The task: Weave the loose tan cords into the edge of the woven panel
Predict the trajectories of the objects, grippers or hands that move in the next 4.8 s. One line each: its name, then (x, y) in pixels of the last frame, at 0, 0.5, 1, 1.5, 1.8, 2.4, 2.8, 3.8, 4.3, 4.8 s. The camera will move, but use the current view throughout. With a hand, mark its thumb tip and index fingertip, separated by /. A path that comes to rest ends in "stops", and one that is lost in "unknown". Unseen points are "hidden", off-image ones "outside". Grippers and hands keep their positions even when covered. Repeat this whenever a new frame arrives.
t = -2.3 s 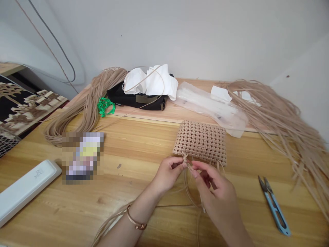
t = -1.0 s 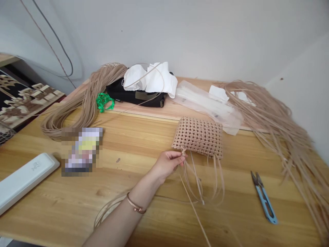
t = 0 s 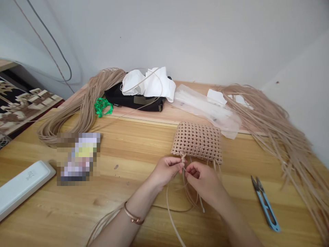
left hand: (188, 163)/(184, 172) (189, 163)/(188, 165) (188, 163)/(187, 164) (188, 163)/(188, 164) (188, 163)/(185, 168) (185, 163)/(183, 170) (181, 167)/(184, 170) (178, 169)/(179, 172) (178, 171)/(179, 171) (176, 173)/(181, 172)
right hand: (188, 174)/(186, 175) (195, 168)/(192, 168) (210, 194)/(206, 194) unknown

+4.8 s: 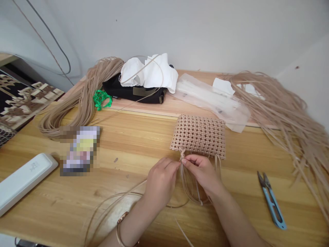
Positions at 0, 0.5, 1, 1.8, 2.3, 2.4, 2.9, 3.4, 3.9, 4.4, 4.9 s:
left hand: (176, 167)/(181, 166) (179, 173)/(183, 166) (180, 177)/(184, 168) (178, 177)/(178, 174) (183, 182)/(191, 186) (182, 182)/(192, 188) (176, 174)/(175, 169) (168, 169)/(171, 156) (186, 162)/(184, 175) (185, 165)/(187, 177) (183, 162)/(177, 174)
right hand: (182, 160)/(179, 162) (181, 160)/(181, 164) (182, 161)/(182, 165) (180, 165)/(180, 167) (179, 164)/(180, 171) (179, 164)/(180, 170) (179, 164)/(179, 171) (180, 164)/(180, 172) (181, 165)/(181, 173) (184, 165)/(185, 177) (189, 170)/(185, 170)

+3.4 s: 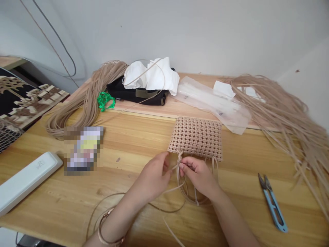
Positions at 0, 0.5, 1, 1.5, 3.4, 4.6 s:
left hand: (169, 169)/(171, 157) (186, 162)/(185, 175) (186, 166)/(187, 177) (183, 163)/(178, 174) (186, 159)/(183, 165) (179, 159)/(180, 164)
right hand: (180, 165)/(180, 172) (182, 165)/(182, 173) (184, 166)/(186, 177) (189, 171)/(185, 171) (231, 200)/(225, 181) (181, 158)/(176, 157)

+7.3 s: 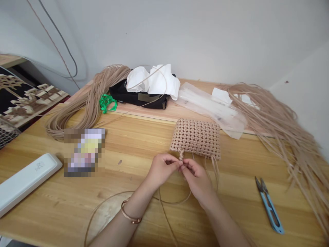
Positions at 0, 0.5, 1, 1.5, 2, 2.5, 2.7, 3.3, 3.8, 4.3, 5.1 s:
left hand: (183, 163)/(182, 165) (184, 163)/(179, 160) (183, 163)/(181, 161) (183, 162)/(182, 160) (181, 162)/(181, 158) (177, 165)/(176, 168) (175, 164)/(175, 170) (174, 163)/(177, 164) (183, 166)/(182, 169) (183, 163)/(178, 173) (181, 163)/(177, 173)
right hand: (181, 165)/(178, 164) (180, 163)/(177, 164) (181, 163)/(177, 166) (182, 163)/(178, 167) (182, 164)/(175, 163) (181, 163)/(180, 168) (182, 163)/(180, 168) (182, 162)/(181, 168) (182, 163)/(181, 170) stops

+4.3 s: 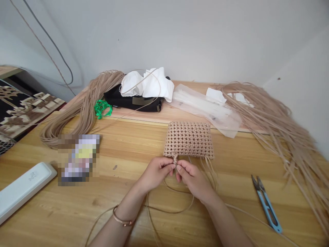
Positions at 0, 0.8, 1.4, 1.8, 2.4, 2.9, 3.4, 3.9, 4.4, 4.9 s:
left hand: (177, 165)/(173, 176) (176, 165)/(172, 175) (176, 165)/(172, 174) (175, 165)/(172, 174) (176, 163)/(173, 173) (170, 165)/(169, 175) (157, 170)/(154, 180) (155, 165)/(151, 178) (159, 167)/(160, 165) (167, 165)/(168, 169)
right hand: (177, 165)/(174, 173) (178, 168)/(176, 174) (178, 172)/(178, 175) (178, 167)/(179, 172) (172, 167)/(171, 175) (174, 164)/(172, 169) stops

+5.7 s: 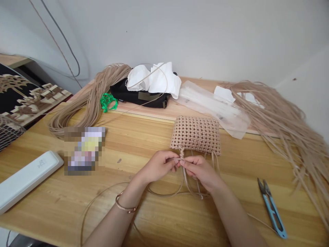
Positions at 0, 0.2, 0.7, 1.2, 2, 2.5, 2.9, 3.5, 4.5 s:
left hand: (179, 161)/(180, 168) (177, 162)/(179, 168) (177, 161)/(178, 171) (181, 159)/(181, 167) (182, 157)/(183, 162) (182, 157)/(182, 163) (182, 157)/(182, 164) (183, 158)/(182, 164) (182, 156)/(181, 161)
right hand: (180, 161)/(178, 168) (179, 162)/(182, 171) (179, 163)/(179, 170) (182, 162)/(180, 169) (180, 164)/(182, 166) (182, 163)/(186, 170) (182, 164)/(186, 172) (183, 186)/(185, 190) (230, 206)/(233, 220)

